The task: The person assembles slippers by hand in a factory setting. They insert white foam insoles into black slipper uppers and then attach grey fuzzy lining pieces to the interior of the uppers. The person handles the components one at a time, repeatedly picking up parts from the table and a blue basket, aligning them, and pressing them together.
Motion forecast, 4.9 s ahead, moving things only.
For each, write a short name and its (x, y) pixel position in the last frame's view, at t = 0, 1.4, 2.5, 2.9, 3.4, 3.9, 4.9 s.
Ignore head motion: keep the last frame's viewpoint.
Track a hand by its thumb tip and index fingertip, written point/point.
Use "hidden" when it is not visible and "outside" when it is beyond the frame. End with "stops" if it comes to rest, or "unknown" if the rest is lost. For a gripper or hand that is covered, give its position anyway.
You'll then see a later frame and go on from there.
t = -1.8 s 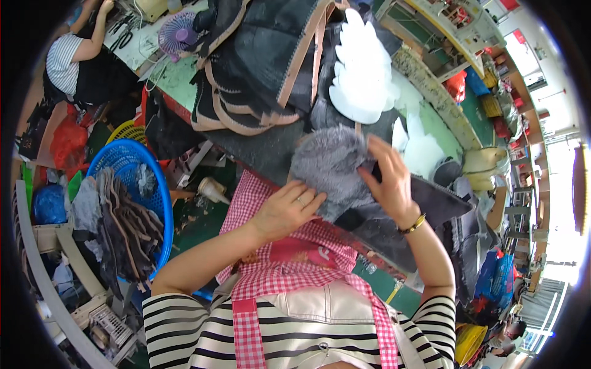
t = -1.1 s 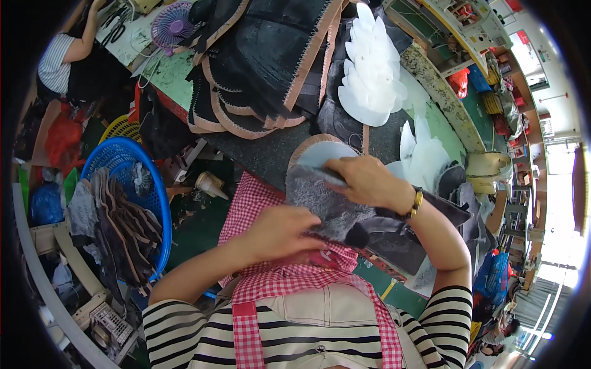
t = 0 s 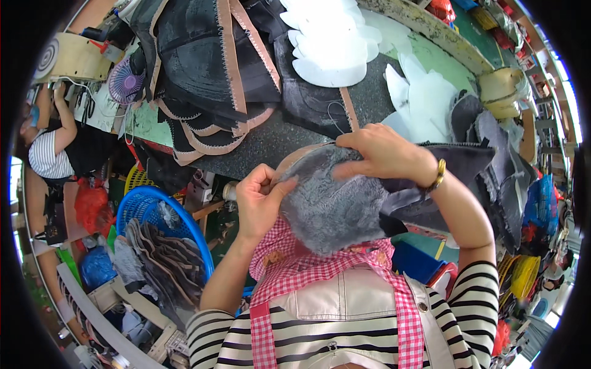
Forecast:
boot upper with grey and purple fur lining: (365, 194) (366, 202) (362, 203) (361, 202) (353, 198) (355, 200) (359, 195)
left hand: (293, 179)/(283, 184) (303, 202)/(291, 192) (295, 204)/(271, 213) (292, 203)/(271, 192) (326, 196)/(311, 185) (339, 192)/(318, 184) (373, 169)/(360, 159)
right hand: (345, 178)/(352, 156) (324, 192)/(323, 172) (328, 182)/(341, 156) (325, 183)/(323, 167) (377, 181)/(377, 160) (371, 174)/(389, 164) (424, 153)/(431, 142)

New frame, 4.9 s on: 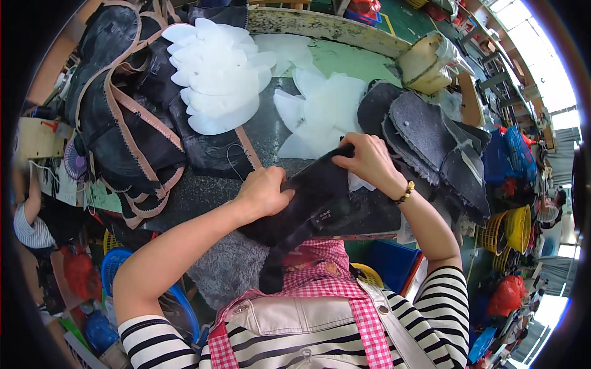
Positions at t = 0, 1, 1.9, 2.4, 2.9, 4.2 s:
boot upper with grey and purple fur lining: (282, 221) (264, 189) (247, 210) (249, 220) (236, 198) (269, 194)
left hand: (290, 193)/(276, 187) (223, 169)/(219, 165) (230, 172)/(218, 155) (229, 186)/(222, 172) (193, 178)/(189, 167) (277, 242)/(290, 208)
right hand: (337, 161)/(345, 148) (288, 240)/(280, 196) (213, 175)/(193, 162) (184, 184)/(171, 161) (171, 182)/(168, 144) (339, 196)/(333, 203)

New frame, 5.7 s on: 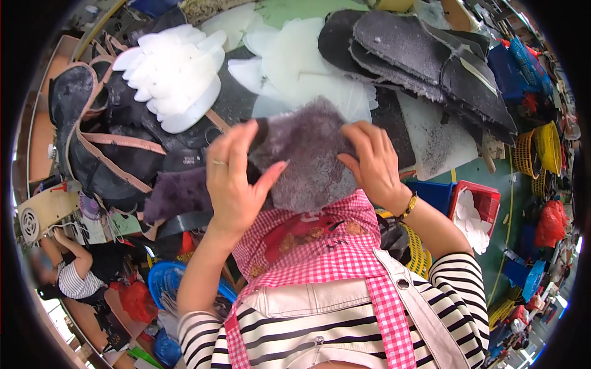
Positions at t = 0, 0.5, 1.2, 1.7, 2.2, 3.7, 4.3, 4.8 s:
boot upper with grey and purple fur lining: (286, 161) (301, 183) (265, 248) (261, 248) (236, 233) (180, 243) (149, 331) (165, 331)
left hand: (287, 173)/(268, 132) (258, 164)/(267, 153) (243, 211)/(258, 187) (302, 143)/(287, 137) (278, 168)/(273, 150) (182, 209)/(162, 191) (159, 275)/(148, 269) (184, 348)/(186, 342)
right hand: (342, 162)/(342, 140) (330, 162)/(318, 137) (360, 220)/(333, 194) (305, 171)/(304, 144) (326, 166)/(314, 149) (385, 193)/(375, 174) (240, 268)/(213, 277) (208, 237)/(188, 237)

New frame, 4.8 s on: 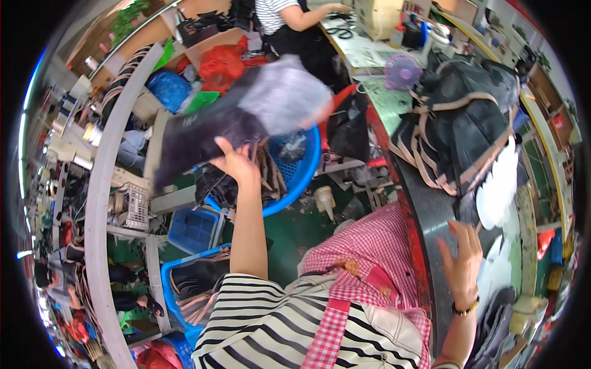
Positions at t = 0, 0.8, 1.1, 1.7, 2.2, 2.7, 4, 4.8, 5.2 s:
boot upper with grey and purple fur lining: (245, 115) (304, 139) stops
black upper with pink zigzag trim: (466, 115) (466, 115) (465, 100) (456, 93) (542, 171) (484, 220) (467, 268) (470, 255) (470, 255)
white crescent-shaped insert: hidden hidden hidden (506, 270) (513, 265) (497, 282) (480, 301) stops
left hand: (222, 137)/(222, 137) (422, 162)/(418, 134) (485, 102)/(476, 75) (467, 81)/(469, 76) (532, 147)/(544, 156) (460, 266)/(461, 264) (425, 265)/(441, 264) (467, 200)/(477, 172) (476, 179)/(476, 179)
right hand: (440, 240)/(448, 227) (451, 253)/(455, 245) (465, 282)/(471, 275) (485, 278)/(491, 269) (514, 271)/(511, 271) (503, 299)/(509, 277) (499, 278)/(507, 261) (476, 185)/(486, 173) (479, 200)/(488, 184)

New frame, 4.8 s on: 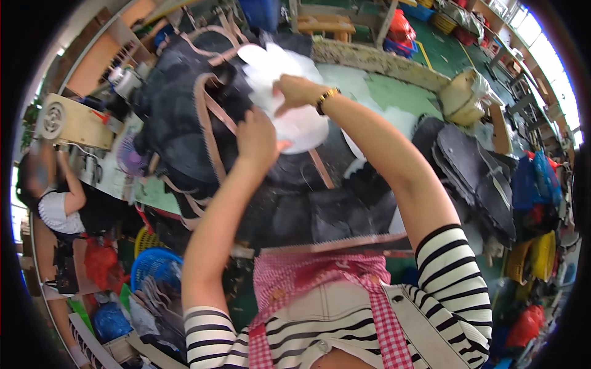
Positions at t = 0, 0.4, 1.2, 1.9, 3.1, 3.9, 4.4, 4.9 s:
black upper with pink zigzag trim: (332, 214) (332, 214) (332, 214) (341, 218) (345, 210) (352, 241) (334, 246) (329, 201)
white half-moon insert: hidden (295, 120) (281, 114) (384, 179) (322, 223) hidden hidden hidden
left hand: (287, 141)/(264, 114) (270, 119)/(270, 119) (268, 107)/(267, 106) (317, 246)/(321, 217) (310, 248)/(308, 232) (308, 241)/(299, 209) (305, 239)/(300, 206) (282, 231)/(270, 210)
right hand: (280, 116)/(277, 93) (298, 123)/(288, 98) (278, 115)/(287, 106) (425, 169)/(412, 169) (331, 243)/(323, 226) (327, 218)/(340, 212) (369, 138)/(370, 109) (353, 244)/(352, 222)

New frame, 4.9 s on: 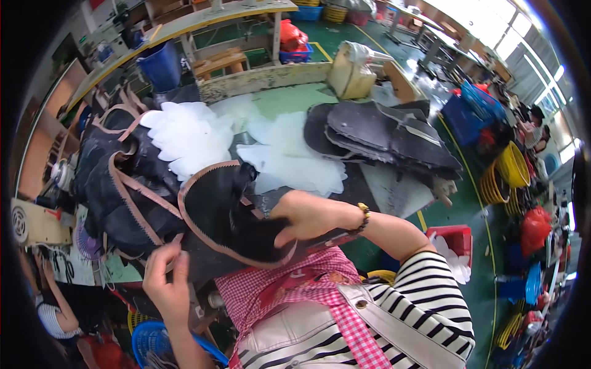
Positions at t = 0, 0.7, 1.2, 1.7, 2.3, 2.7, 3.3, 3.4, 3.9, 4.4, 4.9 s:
black upper with pink zigzag trim: (231, 217) (300, 209) (276, 262) (256, 302) (278, 250) (277, 254) (288, 263) (281, 270) (275, 271) (276, 257) (280, 266)
grey fuzzy lining with dark backing: (392, 134) (390, 118) (406, 121) (292, 210) (247, 190) (236, 198) (255, 206) (255, 210) (284, 251) (276, 243) (261, 247)
left hand: (210, 257)/(195, 243) (338, 184)/(331, 151) (307, 242)/(291, 234) (283, 268)/(261, 269) (302, 214)/(287, 218) (304, 216)/(286, 217) (288, 260)/(261, 250) (287, 264)/(258, 254) (272, 268)/(251, 255) (265, 260)/(249, 246) (256, 268)/(248, 247)
right hand: (278, 247)/(270, 229) (397, 133)/(396, 132) (394, 151)/(394, 136) (331, 266)/(324, 259) (332, 214)/(350, 218) (329, 221)/(323, 200) (339, 228)/(315, 222) (334, 237)/(317, 232) (327, 230)/(325, 233) (303, 226)/(296, 223) (288, 250)/(276, 237)

